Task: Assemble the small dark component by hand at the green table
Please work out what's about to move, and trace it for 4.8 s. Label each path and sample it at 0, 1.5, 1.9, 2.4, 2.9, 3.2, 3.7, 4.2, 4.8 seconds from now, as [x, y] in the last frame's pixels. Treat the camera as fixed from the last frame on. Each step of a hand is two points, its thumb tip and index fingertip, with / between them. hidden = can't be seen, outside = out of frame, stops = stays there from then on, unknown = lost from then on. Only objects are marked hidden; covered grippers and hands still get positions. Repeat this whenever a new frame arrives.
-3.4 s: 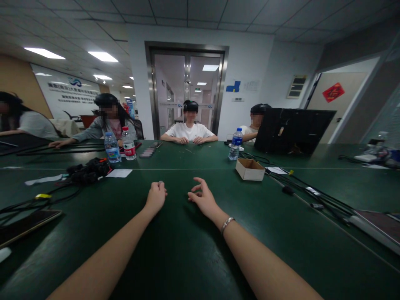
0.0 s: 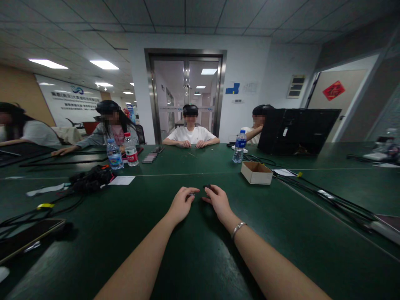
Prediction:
small black plastic component: [207, 187] [197, 193] [197, 195] [197, 196] stops
left hand: [192, 196]/[199, 190] [193, 189]/[193, 192] [193, 188]/[191, 195] [191, 186]/[187, 199] [192, 187]/[189, 196] [193, 188]/[190, 194] [193, 188]/[193, 189] [193, 190]/[190, 186] [193, 190]/[190, 191]
right hand: [204, 187]/[205, 186] [197, 196]/[198, 191] [196, 200]/[197, 191] [197, 201]/[197, 191] [196, 201]/[197, 191] [196, 201]/[197, 191] stops

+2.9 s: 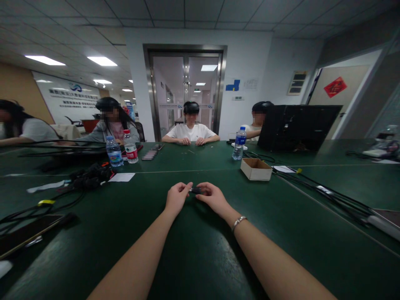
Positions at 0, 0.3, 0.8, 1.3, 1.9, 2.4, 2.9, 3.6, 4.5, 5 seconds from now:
left hand: [192, 183]/[189, 192] [193, 184]/[190, 190] [193, 184]/[193, 185] [193, 186]/[190, 183] [193, 186]/[190, 187] [192, 184]/[188, 189] [191, 182]/[187, 192] [191, 182]/[187, 191] [193, 186]/[190, 183] [193, 186]/[191, 184]
right hand: [196, 197]/[197, 188] [196, 196]/[197, 187] [196, 194]/[197, 187] [196, 191]/[197, 187] [198, 194]/[199, 186] [197, 194]/[198, 186] [197, 195]/[198, 186] [197, 194]/[198, 185] [196, 189]/[198, 186] [198, 187]/[197, 190]

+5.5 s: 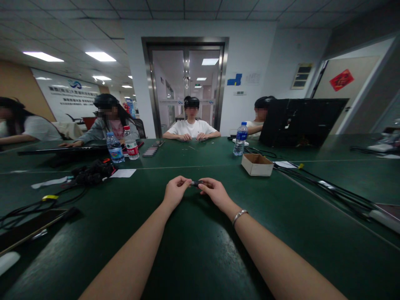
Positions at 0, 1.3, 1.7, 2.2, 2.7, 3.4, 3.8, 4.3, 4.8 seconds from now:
left hand: [192, 181]/[191, 183] [190, 177]/[187, 191] [191, 180]/[192, 176] [193, 183]/[195, 180] [193, 182]/[193, 180] [192, 180]/[192, 182] [192, 179]/[191, 185] [193, 180]/[192, 182] [194, 182]/[193, 178]

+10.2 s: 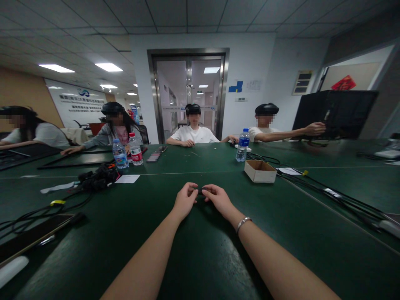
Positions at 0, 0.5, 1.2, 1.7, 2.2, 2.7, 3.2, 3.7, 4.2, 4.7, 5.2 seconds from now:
left hand: [198, 190]/[198, 187] [197, 192]/[198, 187] [198, 189]/[197, 194] [199, 191]/[197, 190] [196, 188]/[197, 196] [199, 192]/[197, 191] [200, 191]/[197, 190] [197, 187]/[197, 194] stops

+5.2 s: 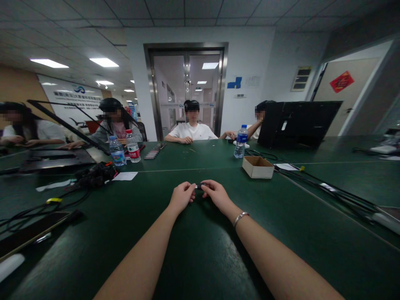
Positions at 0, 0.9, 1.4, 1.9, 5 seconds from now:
left hand: [196, 184]/[195, 191] [195, 181]/[195, 192] [197, 187]/[197, 188] [197, 185]/[199, 195] [77, 239]/[86, 224]
right hand: [201, 186]/[200, 183] [200, 187]/[200, 183] [200, 189]/[200, 184] [199, 195]/[196, 193] [311, 197]/[312, 190]

